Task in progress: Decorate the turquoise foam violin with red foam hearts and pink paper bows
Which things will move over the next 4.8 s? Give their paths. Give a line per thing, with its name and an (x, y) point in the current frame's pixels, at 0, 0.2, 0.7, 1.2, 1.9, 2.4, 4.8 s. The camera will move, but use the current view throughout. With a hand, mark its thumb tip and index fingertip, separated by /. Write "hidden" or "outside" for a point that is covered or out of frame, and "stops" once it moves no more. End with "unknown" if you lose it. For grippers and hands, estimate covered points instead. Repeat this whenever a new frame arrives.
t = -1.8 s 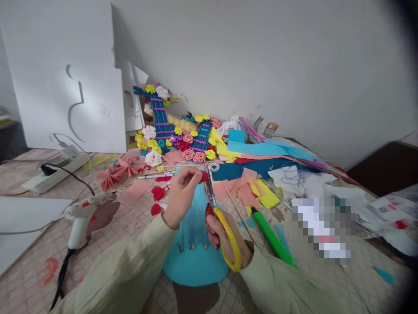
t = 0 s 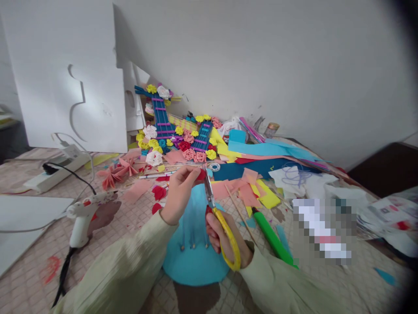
scissors with red and yellow handles: (216, 212) (216, 211) (216, 210) (234, 200) (243, 195) (243, 193) hidden
red foam heart: (201, 175) (201, 175) (200, 171) hidden hidden hidden (148, 214)
left hand: (200, 170)/(201, 175) (200, 169)/(201, 175) (197, 168)/(199, 170) (152, 151)/(151, 152) (148, 161)/(145, 159) (158, 171)/(155, 171) unknown
right hand: (206, 213)/(211, 226) (207, 213)/(209, 226) (215, 208)/(208, 223) (239, 194)/(226, 211) (246, 191)/(232, 205) (246, 188)/(233, 203) unknown

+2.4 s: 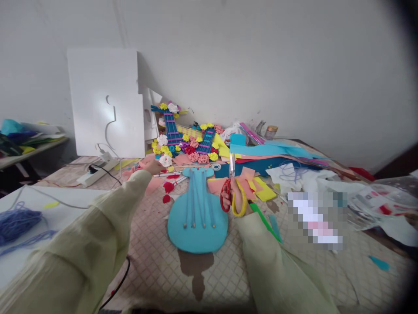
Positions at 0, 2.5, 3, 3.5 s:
scissors with red and yellow handles: (233, 181) hidden (261, 209) (273, 198)

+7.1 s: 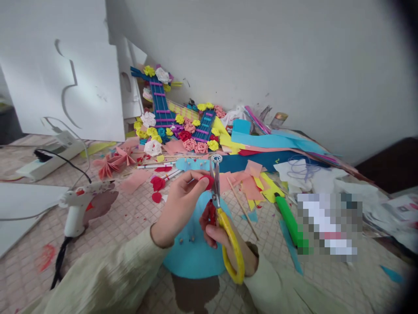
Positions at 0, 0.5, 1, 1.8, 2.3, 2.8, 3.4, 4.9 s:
scissors with red and yellow handles: hidden hidden hidden (218, 214) (218, 214) (218, 214) (274, 207) (283, 233)
red foam heart: (210, 182) (207, 181) (207, 182) (207, 182) (205, 180) (204, 179) (210, 194) (167, 206)
left hand: (207, 178)/(207, 185) (205, 177)/(203, 184) (206, 178)/(204, 185) (205, 178)/(203, 183) (203, 175)/(202, 182) (201, 174)/(201, 180) (212, 193)/(212, 197) (168, 206)/(166, 208)

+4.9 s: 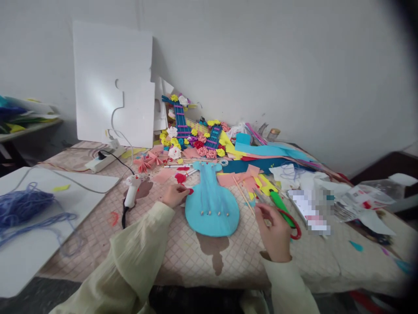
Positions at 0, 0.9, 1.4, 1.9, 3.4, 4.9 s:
red foam heart: (181, 186) (181, 186) (175, 184) (190, 191) (219, 189) (191, 194)
left hand: (192, 190)/(189, 194) (176, 185)/(177, 181) (182, 185)/(179, 187) (189, 189)/(189, 187) (194, 189)/(193, 185) (190, 192)/(188, 194)
right hand: (258, 211)/(257, 206) (251, 213)/(250, 210) (251, 214)/(250, 213) (251, 216)/(250, 214) (221, 188)/(219, 190) (196, 191)/(194, 189)

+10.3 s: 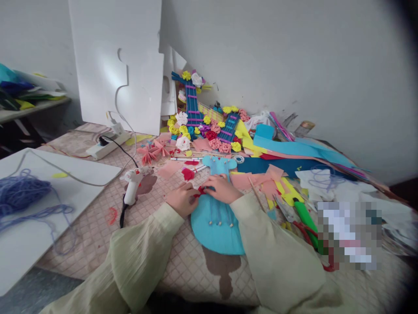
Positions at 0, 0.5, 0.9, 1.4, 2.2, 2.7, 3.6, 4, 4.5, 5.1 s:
white hot glue gun: (133, 184) (133, 184) (133, 184) (133, 184) (133, 184) (133, 184) (133, 184) (133, 184) (134, 185) (168, 237)
right hand: (204, 191)/(201, 189) (201, 189)/(201, 188) (201, 187)/(200, 188) (201, 187)/(200, 187) (204, 188)/(200, 188) (228, 178)/(224, 180) (241, 193)/(235, 192) (245, 193)/(238, 192) (255, 213)/(249, 209) (173, 304)/(177, 251)

